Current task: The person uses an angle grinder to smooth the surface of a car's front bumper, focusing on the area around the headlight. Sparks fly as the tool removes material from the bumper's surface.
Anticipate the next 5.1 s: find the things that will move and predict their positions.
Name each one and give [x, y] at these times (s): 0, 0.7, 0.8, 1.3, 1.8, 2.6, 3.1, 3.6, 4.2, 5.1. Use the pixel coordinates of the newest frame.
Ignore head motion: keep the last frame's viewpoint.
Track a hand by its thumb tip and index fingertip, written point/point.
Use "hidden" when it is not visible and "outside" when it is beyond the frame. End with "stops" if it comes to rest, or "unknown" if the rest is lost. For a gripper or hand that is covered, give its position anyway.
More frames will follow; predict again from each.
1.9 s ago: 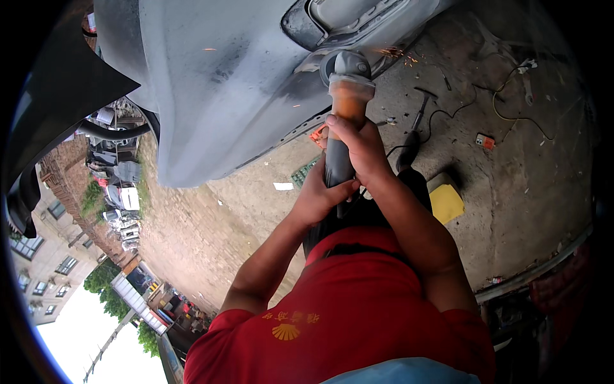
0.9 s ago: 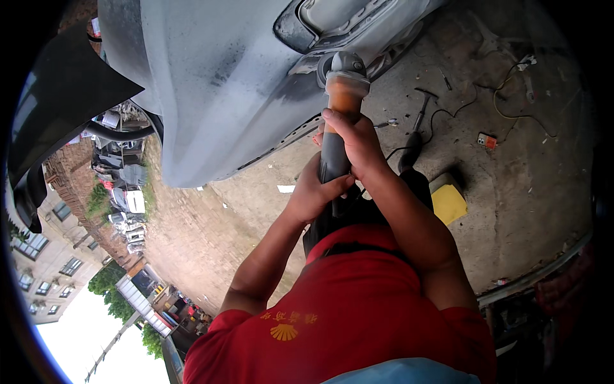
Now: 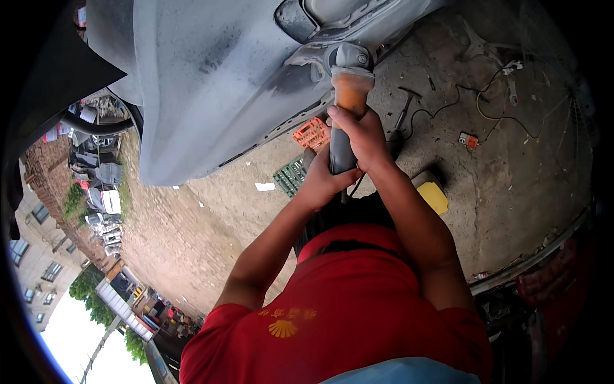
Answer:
orange and gray angle grinder: [350, 102] [360, 100] [372, 92] [309, 134] [327, 108] [386, 151] [369, 144] [351, 143] [299, 130] [288, 116]
left hand: [359, 173]/[349, 151] [358, 159]/[345, 140] [364, 149]/[350, 129] [307, 187]/[292, 172] [315, 158]/[297, 139] [266, 124]/[294, 98] [250, 100]/[274, 67] [259, 78]/[290, 41] [297, 181]/[288, 152] [296, 166]/[285, 144]
right hand: [331, 109]/[332, 111] [345, 105]/[344, 106] [355, 96]/[352, 97] [294, 140]/[295, 139] [311, 112]/[310, 111] [375, 149]/[370, 143] [358, 145]/[356, 140] [337, 147]/[335, 146] [288, 141]/[293, 132] [273, 125]/[282, 116]

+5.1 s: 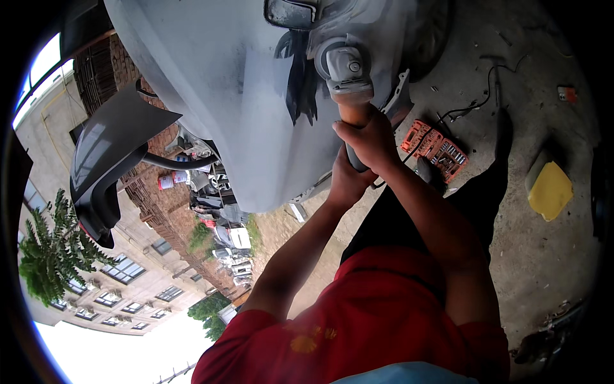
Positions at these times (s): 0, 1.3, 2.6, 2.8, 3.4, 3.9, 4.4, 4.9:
orange and gray angle grinder: [354, 112] [349, 110] [353, 114] [363, 116] [365, 107] [373, 103] [380, 104] [380, 113]
left hand: [381, 167]/[366, 146] [384, 162]/[369, 139] [383, 166]/[364, 143] [388, 169]/[370, 148] [395, 160]/[378, 137] [400, 158]/[384, 137] [401, 161]/[383, 139] [398, 168]/[378, 148]
right hand: [336, 124]/[349, 115] [335, 121]/[350, 113] [336, 125]/[349, 116] [346, 125]/[358, 123] [347, 116]/[363, 109] [356, 112]/[366, 116] [364, 112]/[370, 119] [362, 122]/[367, 128]

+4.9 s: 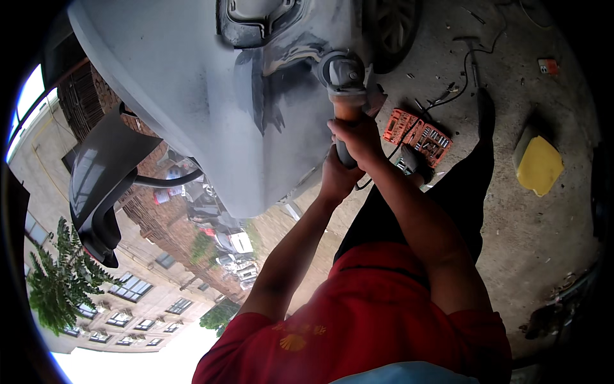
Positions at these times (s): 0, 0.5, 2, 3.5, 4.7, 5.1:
orange and gray angle grinder: [347, 111] [353, 115] [341, 124] [364, 108] [357, 100] [360, 106]
left hand: [370, 163]/[350, 146] [371, 165]/[354, 147] [377, 165]/[359, 147] [395, 159]/[377, 141] [393, 155]/[373, 143] [392, 159]/[373, 148]
right hand: [330, 123]/[336, 128] [335, 125]/[339, 129] [327, 131]/[343, 124] [345, 121]/[355, 119] [338, 117]/[347, 121] [342, 121]/[350, 123]

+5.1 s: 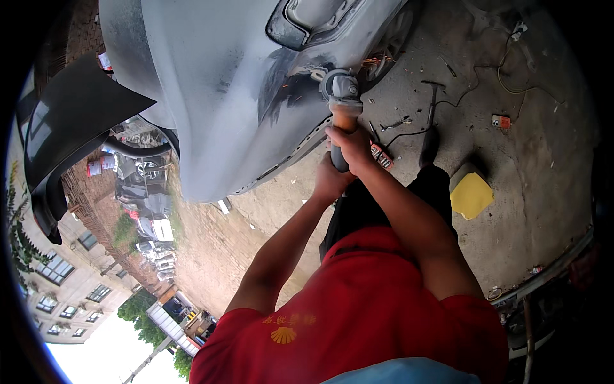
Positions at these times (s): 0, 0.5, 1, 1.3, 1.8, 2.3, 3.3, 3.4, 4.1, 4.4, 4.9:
orange and gray angle grinder: [343, 122] [341, 122] [365, 113] [344, 122] [373, 77] [358, 99] [376, 65] [376, 64] [360, 98] [368, 78] [362, 92]
left hand: [360, 170]/[341, 158] [357, 170]/[342, 153] [374, 160]/[355, 155] [360, 171]/[337, 165] [386, 127]/[361, 118] [362, 147]/[340, 139] [384, 117]/[362, 108] [384, 119]/[362, 110] [376, 146]/[354, 136] [379, 129]/[356, 118] [380, 139]/[360, 131]
right hand: [327, 131]/[331, 134] [322, 130]/[330, 132] [349, 117]/[349, 121] [328, 129]/[330, 134] [356, 84]/[358, 88] [344, 104]/[342, 106] [362, 69]/[362, 75] [360, 72]/[360, 78] [351, 98]/[350, 109] [356, 79]/[355, 87] [351, 92]/[351, 102]

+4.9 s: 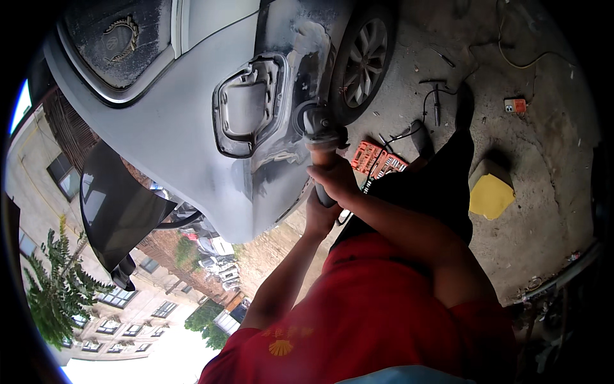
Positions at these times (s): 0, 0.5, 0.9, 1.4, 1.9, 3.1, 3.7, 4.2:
orange and gray angle grinder: [323, 156] [320, 171] [321, 170] [325, 156] [327, 164] [330, 158] [336, 131] [331, 165]
left hand: [346, 197]/[332, 189] [341, 209]/[327, 194] [339, 208]/[326, 195] [342, 201]/[328, 188] [343, 204]/[331, 191] [349, 201]/[336, 188] [354, 182]/[340, 170] [348, 206]/[332, 199]
right hand: [309, 166]/[316, 169] [306, 178]/[313, 180] [305, 179]/[313, 177] [309, 169]/[316, 169] [310, 174]/[317, 172] [313, 168]/[320, 169] [319, 146]/[323, 148] [316, 173]/[318, 172]

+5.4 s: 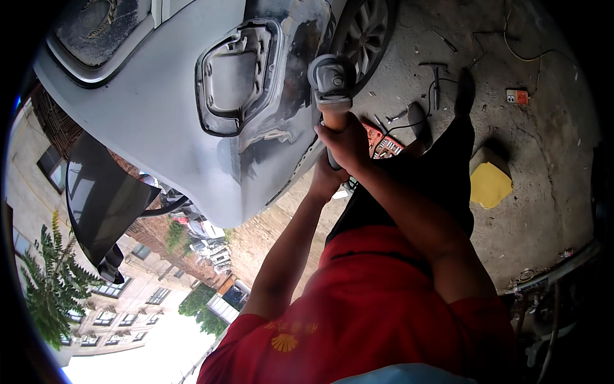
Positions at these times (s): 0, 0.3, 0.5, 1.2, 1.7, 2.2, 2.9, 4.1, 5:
orange and gray angle grinder: [335, 117] [337, 123] [336, 117] [337, 116] [332, 85] [339, 57] [345, 66] [351, 68] [353, 71]
left hand: [354, 168]/[344, 147] [356, 173]/[345, 148] [351, 170]/[343, 147] [354, 165]/[338, 142] [351, 144]/[331, 132] [366, 120]/[342, 111] [385, 128]/[363, 120] [393, 127]/[376, 117] [394, 129]/[372, 119]
right hand: [317, 128]/[334, 120] [318, 131]/[334, 126] [316, 127]/[332, 121] [318, 125]/[328, 123] [310, 94]/[315, 96] [317, 61]/[325, 65] [324, 79]/[334, 82] [329, 84]/[343, 87] [328, 84]/[340, 87]

